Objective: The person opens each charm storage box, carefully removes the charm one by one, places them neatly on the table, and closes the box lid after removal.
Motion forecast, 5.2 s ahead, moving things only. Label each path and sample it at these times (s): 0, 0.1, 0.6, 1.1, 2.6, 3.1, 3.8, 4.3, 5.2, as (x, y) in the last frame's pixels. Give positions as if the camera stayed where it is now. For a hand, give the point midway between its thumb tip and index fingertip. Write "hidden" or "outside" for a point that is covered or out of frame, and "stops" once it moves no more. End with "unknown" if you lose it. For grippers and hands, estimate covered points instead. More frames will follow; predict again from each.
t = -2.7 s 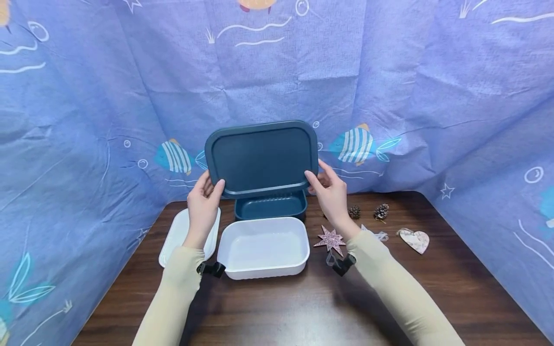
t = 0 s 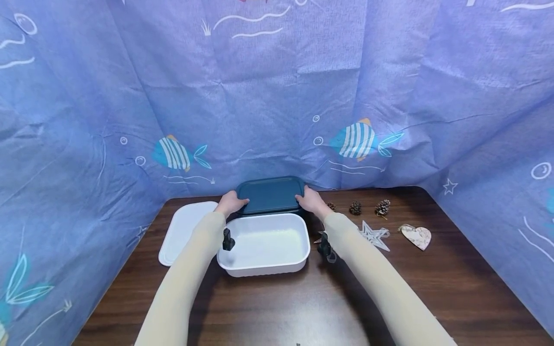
right hand: (302, 190) (301, 191) (299, 202) (292, 195) unknown

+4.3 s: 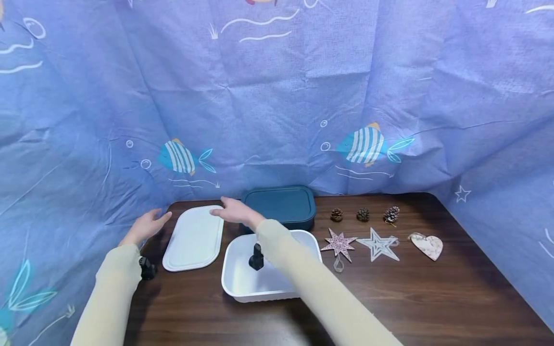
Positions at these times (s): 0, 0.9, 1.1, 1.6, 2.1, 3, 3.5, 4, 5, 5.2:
white box lid: (195, 237) (194, 234) (195, 233) (192, 229) (188, 223) (192, 212) (194, 206) (197, 201) (211, 184) (214, 180)
left hand: (162, 212) (168, 230) (168, 230) (167, 231) (163, 225) (171, 212) (171, 204) (170, 199) (186, 178) (187, 170)
right hand: (214, 205) (209, 237) (207, 238) (211, 228) (211, 227) (214, 217) (219, 211) (224, 202) (243, 181) (245, 178)

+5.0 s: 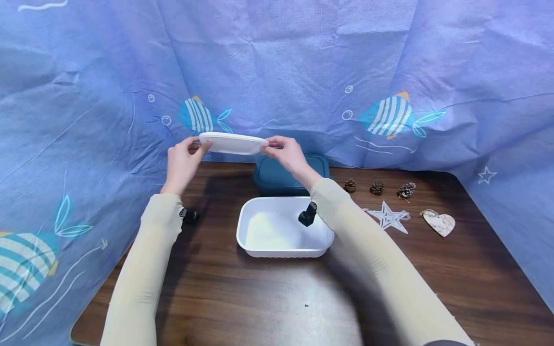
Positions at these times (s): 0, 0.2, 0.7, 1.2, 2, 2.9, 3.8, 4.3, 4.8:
white box lid: (233, 143) (236, 138) (250, 136) (266, 137) (277, 142) (285, 155) (286, 199) (287, 218) (284, 225)
left hand: (206, 138) (207, 131) (225, 124) (249, 123) (246, 124) (236, 123) (248, 164) (255, 184) (254, 193)
right hand: (261, 146) (264, 143) (268, 141) (273, 131) (296, 130) (335, 125) (336, 173) (334, 197) (328, 205)

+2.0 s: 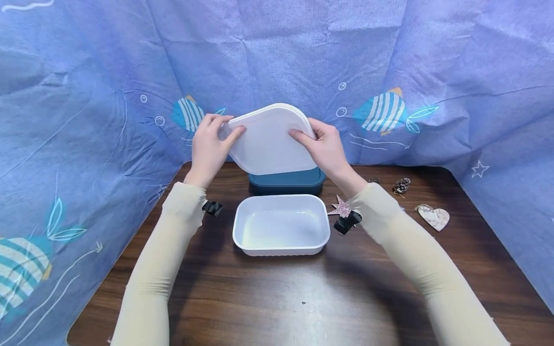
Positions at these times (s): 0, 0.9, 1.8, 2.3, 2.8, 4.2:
white box lid: (270, 140) (278, 153) (281, 198) (282, 216) (279, 223) (290, 220)
left hand: (238, 123) (229, 121) (242, 163) (249, 183) (249, 192) (265, 192)
right hand: (289, 128) (328, 122) (330, 171) (329, 194) (323, 203) (333, 203)

